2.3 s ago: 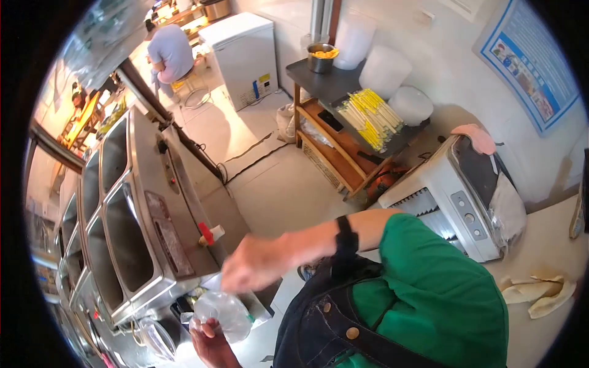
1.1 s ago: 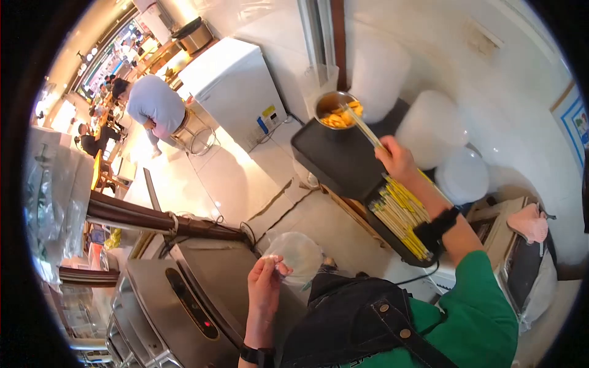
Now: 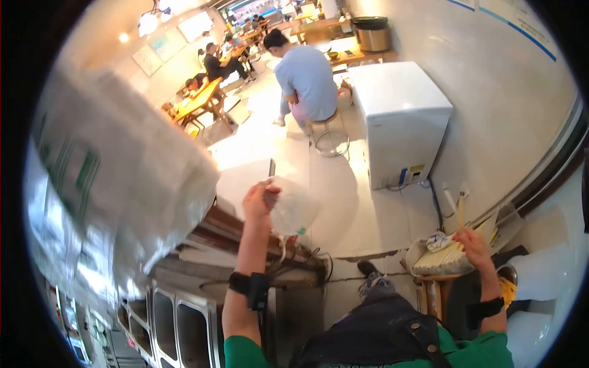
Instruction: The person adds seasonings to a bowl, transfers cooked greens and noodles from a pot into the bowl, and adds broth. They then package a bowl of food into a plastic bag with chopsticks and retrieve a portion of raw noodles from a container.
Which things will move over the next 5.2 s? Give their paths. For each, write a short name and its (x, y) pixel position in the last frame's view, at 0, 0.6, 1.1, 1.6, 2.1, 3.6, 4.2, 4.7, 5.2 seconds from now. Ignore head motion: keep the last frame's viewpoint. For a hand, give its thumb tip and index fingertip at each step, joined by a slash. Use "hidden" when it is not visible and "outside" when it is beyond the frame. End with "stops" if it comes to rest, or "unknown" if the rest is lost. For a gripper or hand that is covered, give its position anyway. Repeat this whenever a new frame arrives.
takeaway bowl in clear plastic bag: (291, 208) (242, 171) (237, 171) (241, 166) (239, 173) hidden hidden hidden hidden
chopsticks in yellow wrapper: (461, 217) (387, 181) (288, 165) (234, 174) (233, 166) hidden hidden hidden hidden
left hand: (264, 181)/(270, 180) (216, 157)/(218, 153) (216, 183)/(218, 181) (233, 194)/(236, 192) (231, 196)/(231, 194) outside outside outside outside
right hand: (459, 233)/(458, 236) (395, 187)/(400, 193) (294, 161)/(292, 171) (231, 170)/(229, 174) (228, 175)/(234, 172) outside outside outside (139, 366)/(141, 365)

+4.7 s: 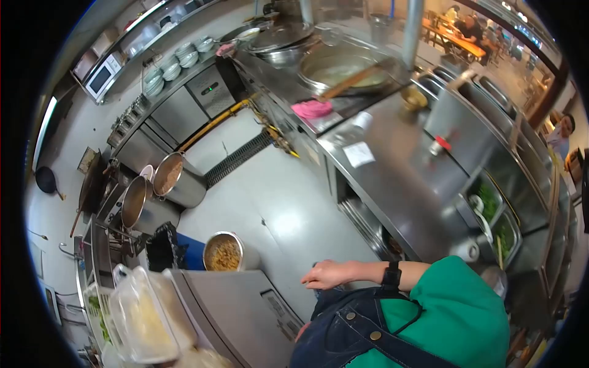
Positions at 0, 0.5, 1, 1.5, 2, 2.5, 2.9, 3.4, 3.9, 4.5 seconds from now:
white paper order slip: hidden hidden hidden (189, 2) (189, 2) (191, 13) (192, 24) (214, 26) (223, 27) (221, 28)
left hand: (304, 326)/(305, 322) (219, 189)/(224, 190) (173, 142)/(176, 144) (179, 66)/(181, 67) (188, 71)/(191, 73) unknown
right hand: (307, 287)/(302, 281) (257, 153)/(259, 154) (202, 94)/(202, 95) (210, 23)/(211, 24) (192, 2)/(195, 1) unknown

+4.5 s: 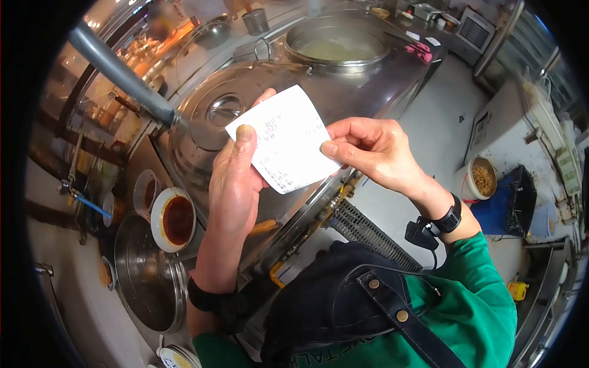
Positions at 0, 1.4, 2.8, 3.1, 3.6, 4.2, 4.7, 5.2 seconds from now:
white paper order slip: (284, 140) (308, 146) (292, 185) stops
bright pink cleaning cloth: (420, 52) (420, 52) (420, 52) (420, 52) (417, 50) (433, 35) (325, 145) (363, 97)
left hand: (240, 121)/(268, 100) (272, 121)/(300, 104) (351, 174)/(355, 174) (407, 106)/(407, 110) (417, 81)/(417, 85) (434, 51)/(418, 44) (340, 123)/(324, 129) (384, 87)/(370, 80)
right hand: (330, 147)/(320, 142) (349, 176)/(339, 165) (410, 135)/(407, 132) (445, 87)/(442, 86) (422, 48)/(423, 40) (438, 34)/(431, 27) (420, 57)/(415, 57) (424, 49)/(419, 48)

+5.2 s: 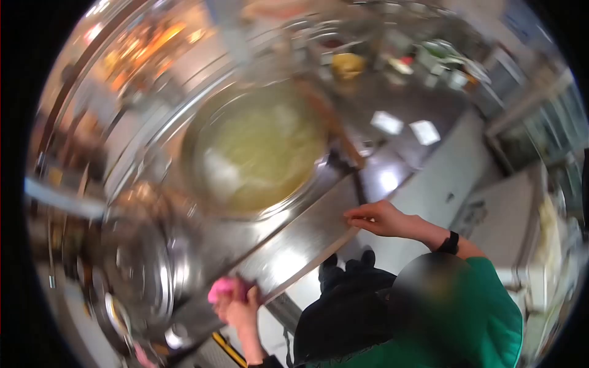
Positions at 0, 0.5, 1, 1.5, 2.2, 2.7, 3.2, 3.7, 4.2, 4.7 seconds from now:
clear plastic bag of thick noodles: hidden hidden (557, 265) (552, 275) (564, 271) (560, 272) (567, 267) (577, 262) stops
handful of raw noodles: hidden hidden hidden hidden hidden hidden hidden (552, 270) (574, 274) (564, 267)
left hand: (251, 289)/(233, 277) (572, 218)/(562, 222) (581, 224)/(581, 225) (562, 254)/(563, 258) (577, 256)/(575, 258) (579, 255)/(576, 258) (579, 255)/(577, 259) (580, 253)/(577, 257) stops
right hand: (357, 222)/(350, 215) (554, 212)/(554, 208) (553, 269)/(552, 269) (546, 283)/(546, 285) (558, 272)/(559, 271) (547, 282)/(546, 287) (558, 272)/(559, 273) (548, 274)/(552, 274) unknown

